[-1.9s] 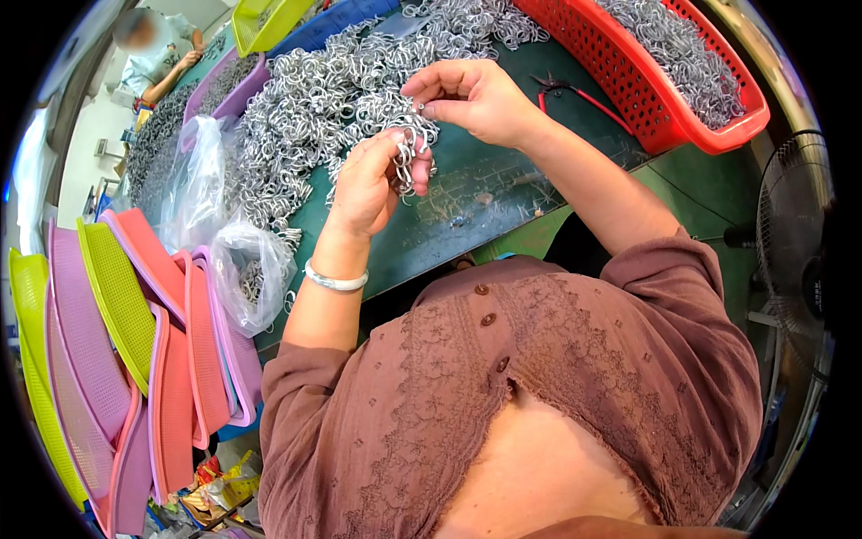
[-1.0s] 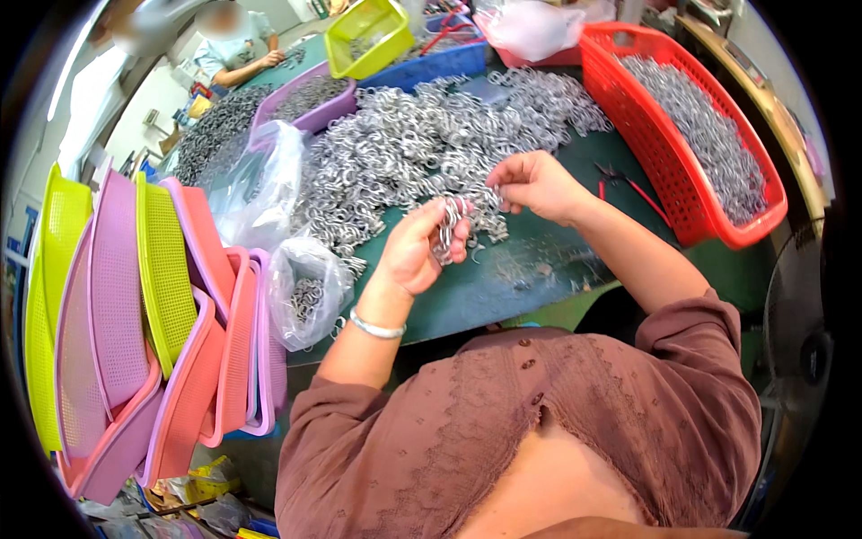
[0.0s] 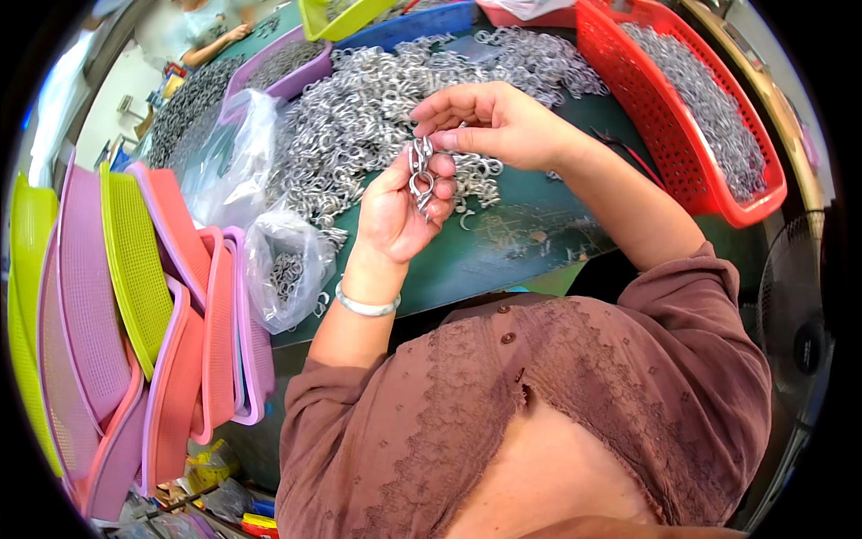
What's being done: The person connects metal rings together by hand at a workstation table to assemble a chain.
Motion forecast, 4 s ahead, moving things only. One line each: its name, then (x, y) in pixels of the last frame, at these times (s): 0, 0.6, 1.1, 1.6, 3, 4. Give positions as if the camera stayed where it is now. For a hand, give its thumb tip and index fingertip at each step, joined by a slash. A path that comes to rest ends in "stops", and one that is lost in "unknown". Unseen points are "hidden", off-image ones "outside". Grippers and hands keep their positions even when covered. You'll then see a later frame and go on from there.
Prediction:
short bunch of linked silver rings: (422, 175) (539, 170) (653, 18) hidden hidden hidden
tangled bunch of linked silver rings: hidden hidden hidden hidden (500, 167) (523, 156)
small clump of silver rings: hidden hidden hidden hidden (534, 177) (519, 223)
left hand: (401, 145)/(435, 144) (521, 140)/(556, 152) outside (532, 73)/(537, 77) (505, 168)/(503, 150) (521, 149)/(511, 125)
right hand: (445, 142)/(415, 118) (568, 145)/(557, 123) (636, 209)/(632, 196) (605, 199)/(600, 186) (553, 186)/(545, 145) (554, 162)/(536, 117)

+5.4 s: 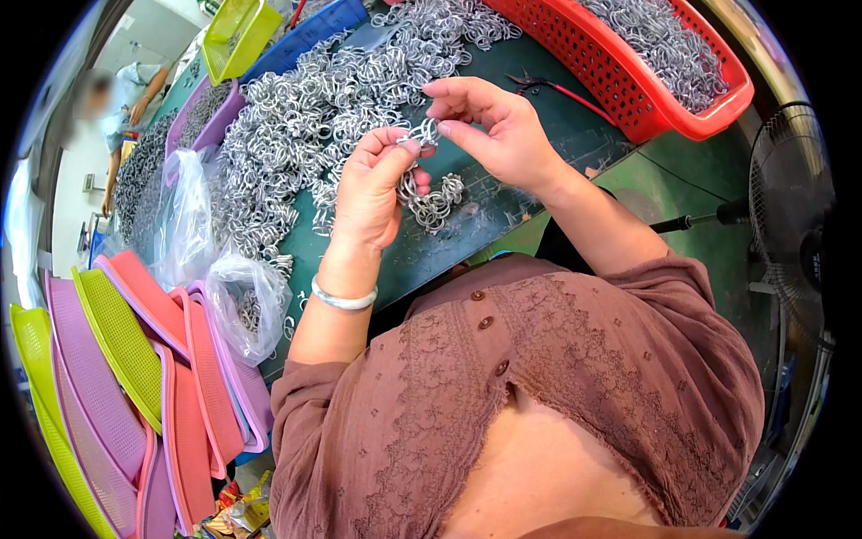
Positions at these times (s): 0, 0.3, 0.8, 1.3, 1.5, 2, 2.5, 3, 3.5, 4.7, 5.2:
tangled bunch of linked silver rings: (418, 146) (425, 148) (426, 149) (426, 143) (429, 149) (428, 152) (422, 162) (424, 160) (426, 153) (426, 147) (437, 141)
left hand: (411, 142)/(412, 132) (422, 149)/(426, 138) (421, 148)/(427, 136) (423, 147)/(425, 134) (420, 145)/(423, 134) (423, 151)/(431, 145) (414, 147)/(430, 144) (415, 150)/(429, 144) (413, 157)/(429, 129) (421, 157)/(403, 113) (436, 154)/(436, 140)
right hand: (448, 125)/(430, 88) (446, 122)/(434, 90) (447, 124)/(434, 94) (455, 122)/(442, 94) (453, 124)/(440, 97) (452, 122)/(439, 92) (446, 125)/(433, 102) (449, 128)/(434, 103) (458, 116)/(441, 94) (453, 144)/(435, 109) (455, 124)/(439, 103)

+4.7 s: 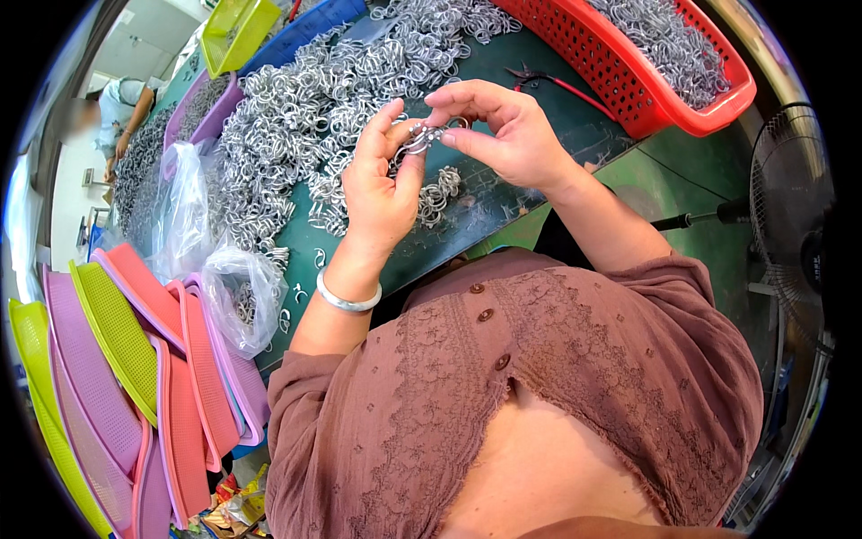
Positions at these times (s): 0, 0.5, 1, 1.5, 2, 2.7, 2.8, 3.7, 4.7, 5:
left hand: (417, 149)/(399, 105) (432, 146)/(432, 132) (437, 149)/(428, 134) (437, 147)/(437, 145) (435, 148)/(432, 146) (428, 148)/(424, 145) (428, 148)/(425, 145) (412, 139)/(421, 130) (423, 143)/(414, 134) (421, 139)/(414, 132)
right hand: (449, 136)/(431, 102) (451, 116)/(435, 95) (445, 124)/(431, 103) (450, 121)/(437, 108) (451, 122)/(446, 112) (446, 130)/(422, 116) (447, 130)/(423, 115) (444, 123)/(428, 96) (453, 130)/(436, 95) (451, 129)/(436, 96)

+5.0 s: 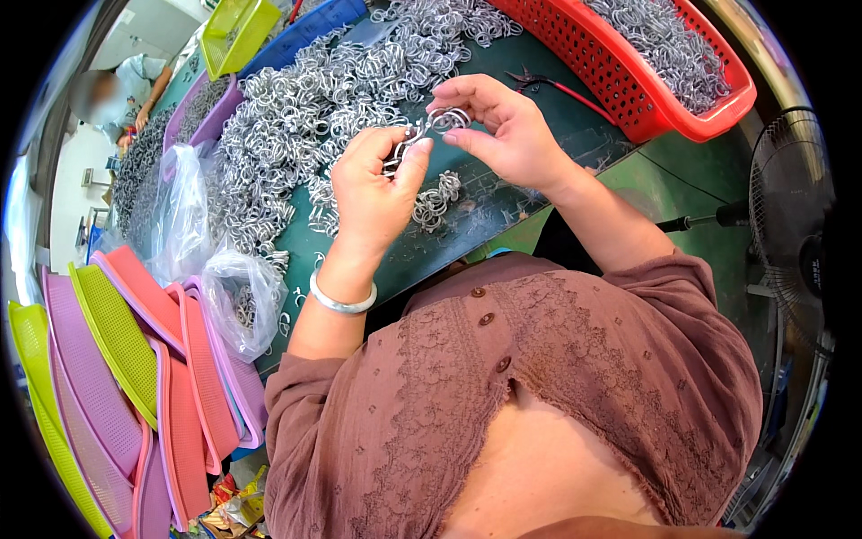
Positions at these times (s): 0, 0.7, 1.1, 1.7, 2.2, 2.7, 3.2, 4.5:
tangled bunch of linked silver rings: (424, 131) (425, 134) (418, 134) (435, 127) (441, 125) (445, 124) (445, 123) (432, 139)
left hand: (421, 144)/(414, 137) (421, 145)/(407, 138) (416, 139)/(402, 136) (427, 141)/(439, 134) (434, 142)/(439, 125) (443, 146)/(445, 121) (432, 134)/(444, 108) (429, 122)/(430, 118)
right hand: (451, 134)/(436, 101) (454, 136)/(437, 108) (455, 135)/(444, 121) (461, 119)/(449, 103) (463, 114)/(453, 99) (471, 111)/(463, 96) (466, 101)/(460, 86) (458, 112)/(453, 96)

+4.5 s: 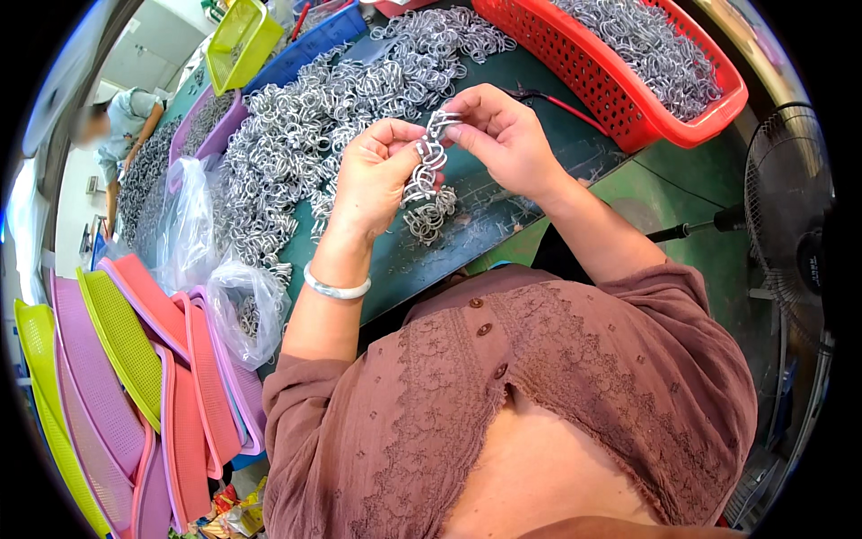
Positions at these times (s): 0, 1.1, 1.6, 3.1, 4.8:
tangled bunch of linked silver rings: (428, 155) (403, 173) (402, 189) (378, 171) (360, 178)
left hand: (426, 138)/(426, 134) (408, 147)/(421, 131) (395, 158)/(419, 155) (394, 182)/(377, 149) (368, 196)/(358, 131)
right hand: (453, 129)/(447, 114) (457, 133)/(452, 105) (445, 144)/(434, 120) (409, 172)/(390, 131) (758, 449)/(752, 475)

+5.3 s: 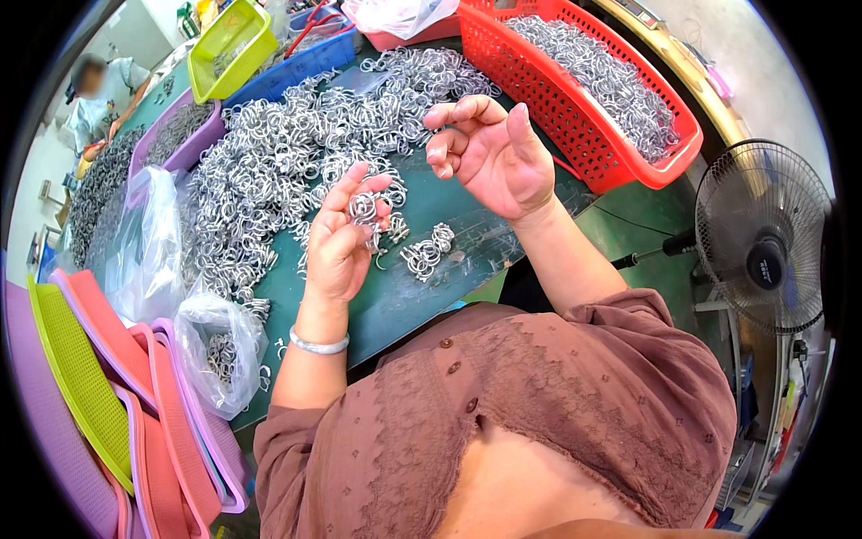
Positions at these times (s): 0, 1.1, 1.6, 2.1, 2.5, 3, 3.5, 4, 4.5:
tangled bunch of linked silver rings: (365, 213) (380, 222) (382, 225) (389, 215) (389, 213) (384, 199) (383, 197) (387, 201) (392, 202)
left hand: (369, 228)/(365, 166) (376, 238)/(372, 166) (374, 238)/(382, 169) (384, 217)/(396, 195) (380, 209)/(396, 204) (379, 209)/(391, 197) (374, 208)/(387, 202) (383, 211)/(392, 197) (391, 217)/(402, 207)
right hand: (528, 104)/(458, 110) (411, 207)/(380, 188) (398, 204)/(389, 198) (401, 193)/(396, 187) (406, 191)/(403, 184) (410, 188)/(408, 184) (410, 182)/(406, 176) (403, 186)/(394, 182) (407, 181)/(399, 175)

